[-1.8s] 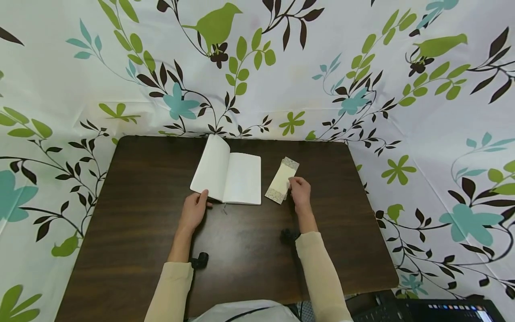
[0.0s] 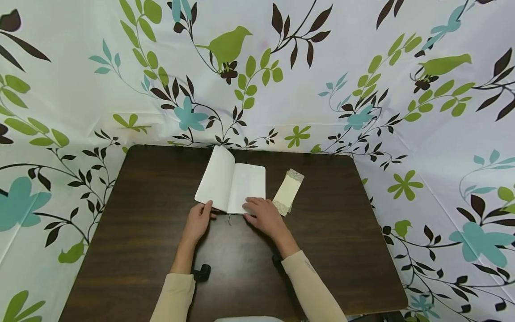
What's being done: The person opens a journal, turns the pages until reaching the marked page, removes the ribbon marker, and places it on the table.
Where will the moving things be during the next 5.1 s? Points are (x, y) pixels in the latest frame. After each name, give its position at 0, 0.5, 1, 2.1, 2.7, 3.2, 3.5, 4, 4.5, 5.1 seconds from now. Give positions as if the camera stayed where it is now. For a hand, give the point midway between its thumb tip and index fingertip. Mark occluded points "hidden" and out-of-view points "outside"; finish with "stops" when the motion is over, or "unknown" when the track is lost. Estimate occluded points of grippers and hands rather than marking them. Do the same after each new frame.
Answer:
left hand: (207, 209) (208, 208) (209, 207) (211, 207) (208, 193) stops
right hand: (241, 213) (243, 212) (256, 191) (212, 199) (217, 204) (240, 200) (246, 189) (246, 186) stops

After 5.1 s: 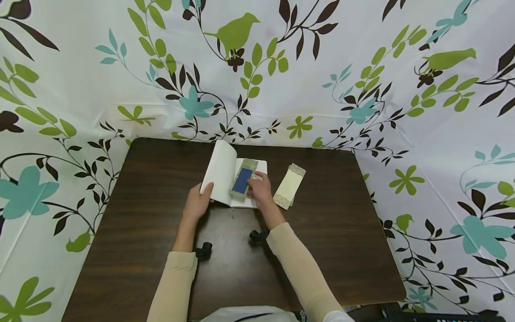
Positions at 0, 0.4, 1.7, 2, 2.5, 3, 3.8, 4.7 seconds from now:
blue bookmark with green border: (243, 179) (250, 179) (293, 187) stops
right hand: (248, 177) (254, 176) (297, 183) (282, 182) (249, 193) (245, 201) (245, 204) (257, 182)

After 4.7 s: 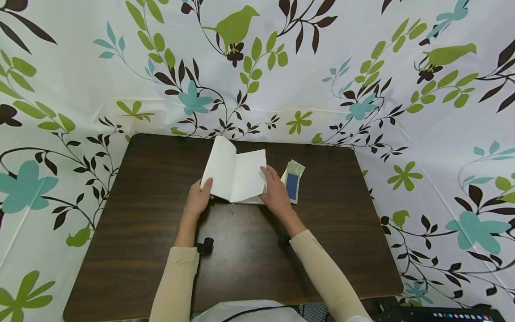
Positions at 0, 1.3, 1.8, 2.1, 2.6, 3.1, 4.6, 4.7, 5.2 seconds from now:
right hand: (257, 178) (218, 184) (217, 185) (225, 187) (246, 193) (247, 196) (230, 180) (226, 182) (221, 187)

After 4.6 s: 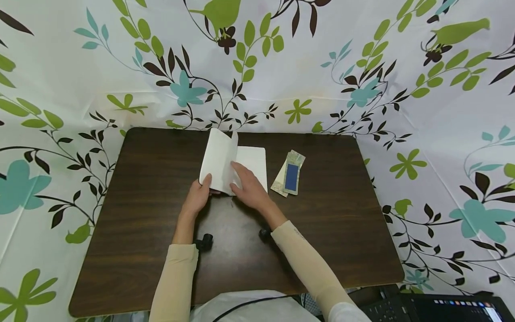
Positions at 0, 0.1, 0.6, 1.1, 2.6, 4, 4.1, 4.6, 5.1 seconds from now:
left hand: (209, 177) (209, 176) (212, 175) (206, 176) (204, 182) (202, 184) stops
right hand: (228, 173) (223, 176) (219, 181) (242, 186) (254, 171) (219, 194) (226, 193) (240, 195) (242, 196)

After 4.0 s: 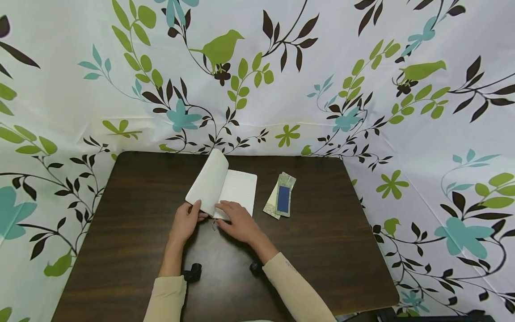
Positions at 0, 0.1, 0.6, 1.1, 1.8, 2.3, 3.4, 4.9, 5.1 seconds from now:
right hand: (212, 214) (219, 212) (233, 215) (235, 216) (236, 193) (207, 202) (211, 213) (233, 214) (235, 209)

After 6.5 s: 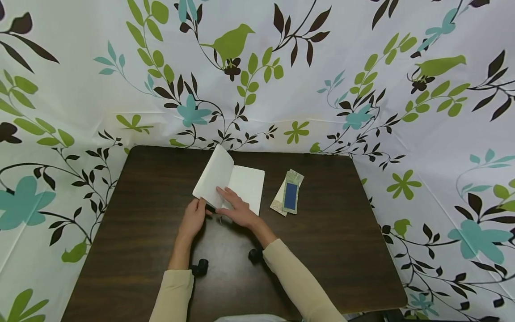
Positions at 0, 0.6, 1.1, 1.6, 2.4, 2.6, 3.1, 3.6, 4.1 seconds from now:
right hand: (213, 199) (215, 201) (236, 206) (240, 211) (253, 190) (248, 190) (232, 193) (212, 205) (213, 206)

